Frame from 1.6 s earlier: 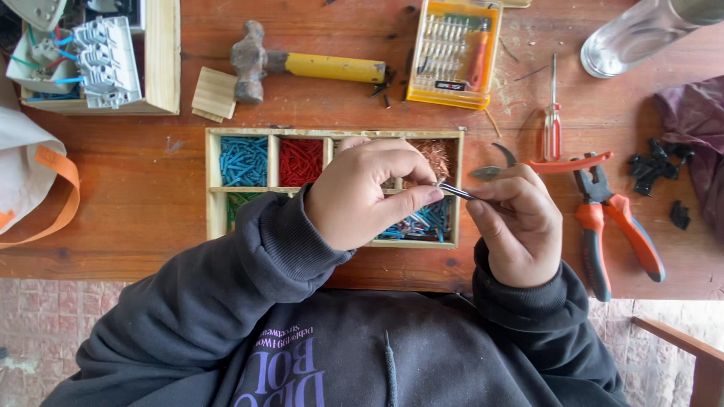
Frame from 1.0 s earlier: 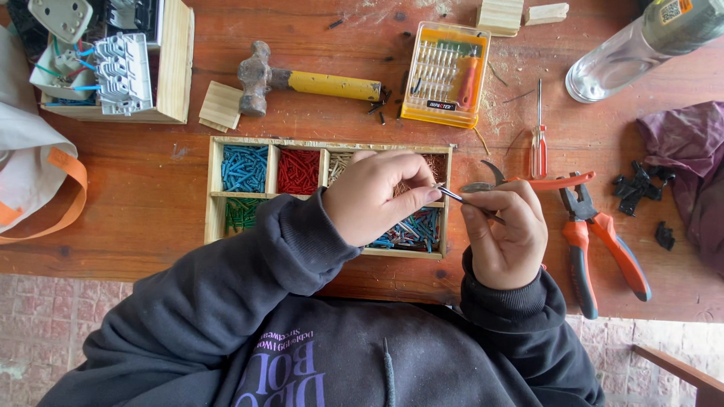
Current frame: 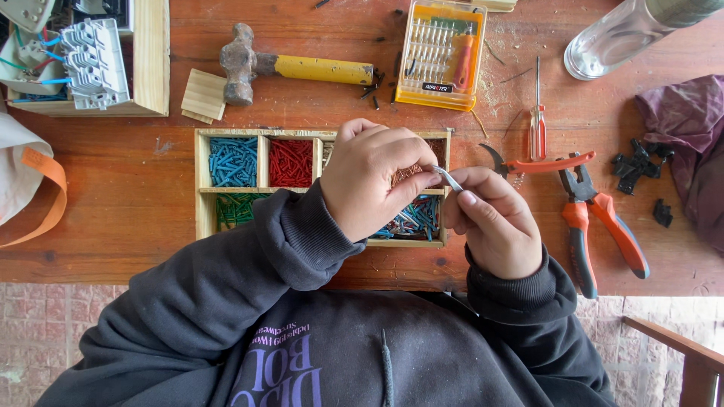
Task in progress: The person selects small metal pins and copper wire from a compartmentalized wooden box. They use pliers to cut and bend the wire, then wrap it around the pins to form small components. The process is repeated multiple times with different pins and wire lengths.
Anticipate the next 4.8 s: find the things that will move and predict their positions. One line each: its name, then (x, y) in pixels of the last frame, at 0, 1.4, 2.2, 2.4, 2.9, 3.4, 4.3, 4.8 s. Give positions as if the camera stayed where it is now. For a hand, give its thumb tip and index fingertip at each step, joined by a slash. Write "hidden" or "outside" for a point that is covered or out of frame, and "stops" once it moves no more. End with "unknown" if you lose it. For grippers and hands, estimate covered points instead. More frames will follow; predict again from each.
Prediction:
curved metal tweezers: (457, 188) (434, 180) (455, 166) (460, 163) (443, 173) (451, 179) (433, 174) (428, 170)
short white insulated wire piece: (437, 171) (426, 177) hidden hidden hidden (426, 170) (420, 173) (418, 167)
left hand: (439, 173)/(434, 173) (423, 180)/(412, 187) (416, 176)/(409, 177) (408, 178)/(398, 181) (413, 175)/(403, 176) (421, 171)/(417, 175) (421, 173)/(406, 179) (419, 174)/(406, 180)
right hand: (463, 196)/(449, 182) (434, 187)/(438, 187) (435, 182)/(439, 183) (461, 169)/(466, 173) (437, 174)/(438, 169) (444, 178)/(444, 169) (436, 175)/(431, 170) (432, 173)/(435, 175)

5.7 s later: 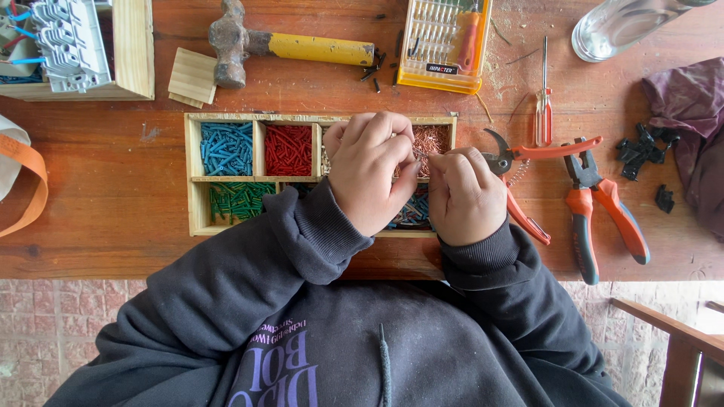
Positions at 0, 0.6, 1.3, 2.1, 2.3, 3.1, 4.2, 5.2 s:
curved metal tweezers: (428, 156) (439, 166) (439, 161) hidden hidden hidden (429, 142) (447, 150)
left hand: (414, 162)/(399, 172) (423, 162)/(409, 169) (427, 164)/(416, 166) (423, 161)/(405, 169) (419, 162)/(403, 171) (418, 166)/(403, 175) (409, 170)/(394, 184) (414, 159)/(411, 163)
right hand: (431, 162)/(433, 161) (446, 168)/(441, 157) (442, 161)/(441, 151) (432, 162)/(434, 164) (431, 159)/(432, 163) (429, 158)/(432, 161) (434, 151)/(437, 156) (445, 148)/(440, 133)

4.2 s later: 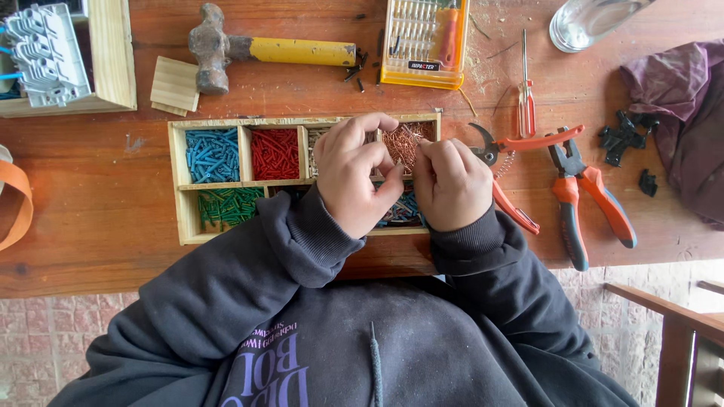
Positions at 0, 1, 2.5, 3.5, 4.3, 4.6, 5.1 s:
curved metal tweezers: (415, 139) (432, 145) hidden hidden hidden hidden (470, 165)
short white insulated wire piece: (399, 162) (405, 154) (414, 155) hidden hidden hidden (412, 142)
left hand: (396, 167)/(382, 182) (401, 157)/(398, 160) (407, 156)/(403, 159) (425, 164)/(425, 162) (426, 145)/(421, 155) (421, 146)/(419, 158) (414, 143)/(411, 140)
right hand: (420, 148)/(423, 153) (430, 144)/(424, 130) (442, 160)/(428, 152) (455, 170)/(430, 162) (449, 169)/(440, 168) (452, 166)/(443, 161) (459, 166)/(463, 150)

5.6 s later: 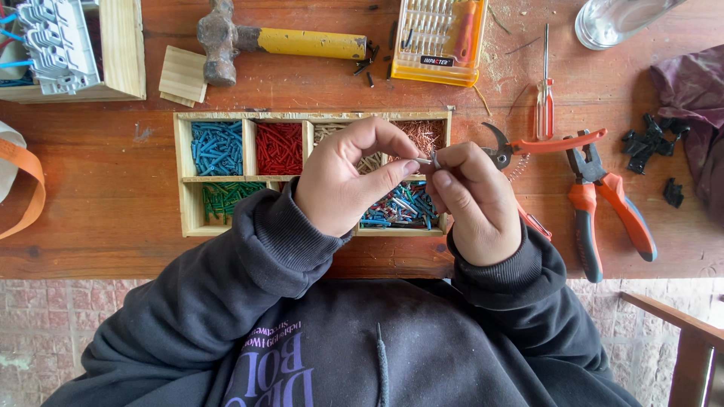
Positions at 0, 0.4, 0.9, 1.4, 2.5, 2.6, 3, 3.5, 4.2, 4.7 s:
curved metal tweezers: (438, 165) (436, 166) (419, 151) (426, 138) (424, 154) (423, 154) (424, 146) (430, 148) (435, 150) (428, 158)
short white insulated wire piece: (424, 162) (421, 163) (412, 156) (404, 157) (414, 153) (414, 153) (409, 152) stops
left hand: (417, 164)/(413, 157) (414, 163)/(411, 162) (412, 157)/(399, 161) (405, 157)/(387, 166) (408, 151)/(400, 156) (408, 153)/(398, 156) (405, 153)/(393, 162) (404, 148)/(397, 154) (399, 151)/(388, 161) (401, 155)/(387, 161)
right hand: (441, 173)/(435, 175) (440, 170)/(432, 170) (428, 159)/(424, 152) (429, 150)/(428, 148) (429, 155)/(419, 151) (429, 155)/(419, 151) (433, 153)/(425, 146) (439, 150)/(427, 145) (439, 156)/(433, 148) (433, 163)/(428, 160)

